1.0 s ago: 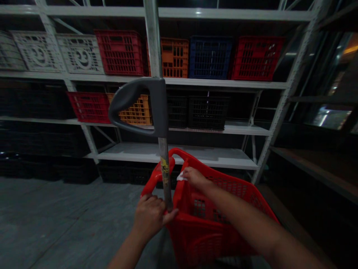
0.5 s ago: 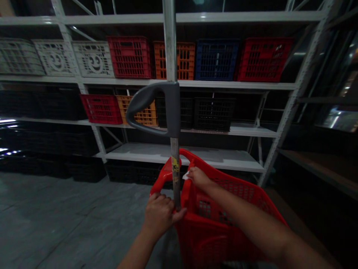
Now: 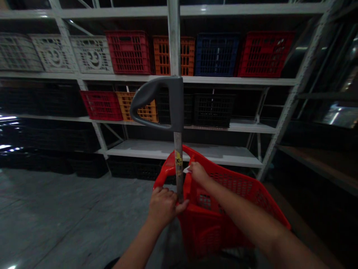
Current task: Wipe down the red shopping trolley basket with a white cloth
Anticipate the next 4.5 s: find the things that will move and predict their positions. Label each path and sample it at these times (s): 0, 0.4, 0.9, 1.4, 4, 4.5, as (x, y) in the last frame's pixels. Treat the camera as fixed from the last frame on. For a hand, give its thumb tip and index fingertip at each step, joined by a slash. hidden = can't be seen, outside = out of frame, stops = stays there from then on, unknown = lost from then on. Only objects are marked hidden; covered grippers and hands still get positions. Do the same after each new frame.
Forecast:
red shopping trolley: (218, 203) (218, 201) (218, 195) (217, 189) (216, 193) (216, 193)
white cloth: (188, 173) (187, 174) (190, 194) (200, 191) hidden (214, 232)
left hand: (186, 199)/(175, 201) (188, 194)/(177, 196) (186, 186)/(177, 188) (184, 181)/(174, 185) unknown

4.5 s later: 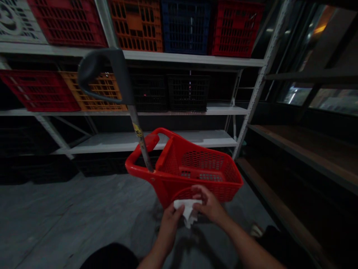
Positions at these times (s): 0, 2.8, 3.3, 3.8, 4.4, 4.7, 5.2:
red shopping trolley: (187, 173) hidden hidden (188, 164) (192, 168) (190, 172) (191, 173)
white cloth: (188, 210) (186, 178) (173, 175) (179, 178) (190, 178) (207, 175) (198, 213)
right hand: (193, 204)/(193, 189) (185, 177)/(185, 172) (175, 176)/(175, 178) (180, 178)/(177, 177) (191, 180)/(190, 174) (209, 171)/(207, 169) (201, 206)/(193, 199)

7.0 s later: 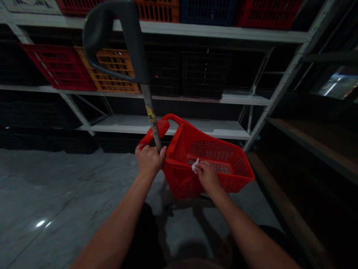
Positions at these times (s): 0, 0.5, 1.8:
white cloth: (196, 166) (194, 164) (227, 172)
left hand: (166, 148)/(159, 153) (163, 145)/(156, 149) (160, 141)/(153, 141)
right hand: (195, 168)/(191, 167) (195, 168)/(191, 167) (228, 174)/(225, 173)

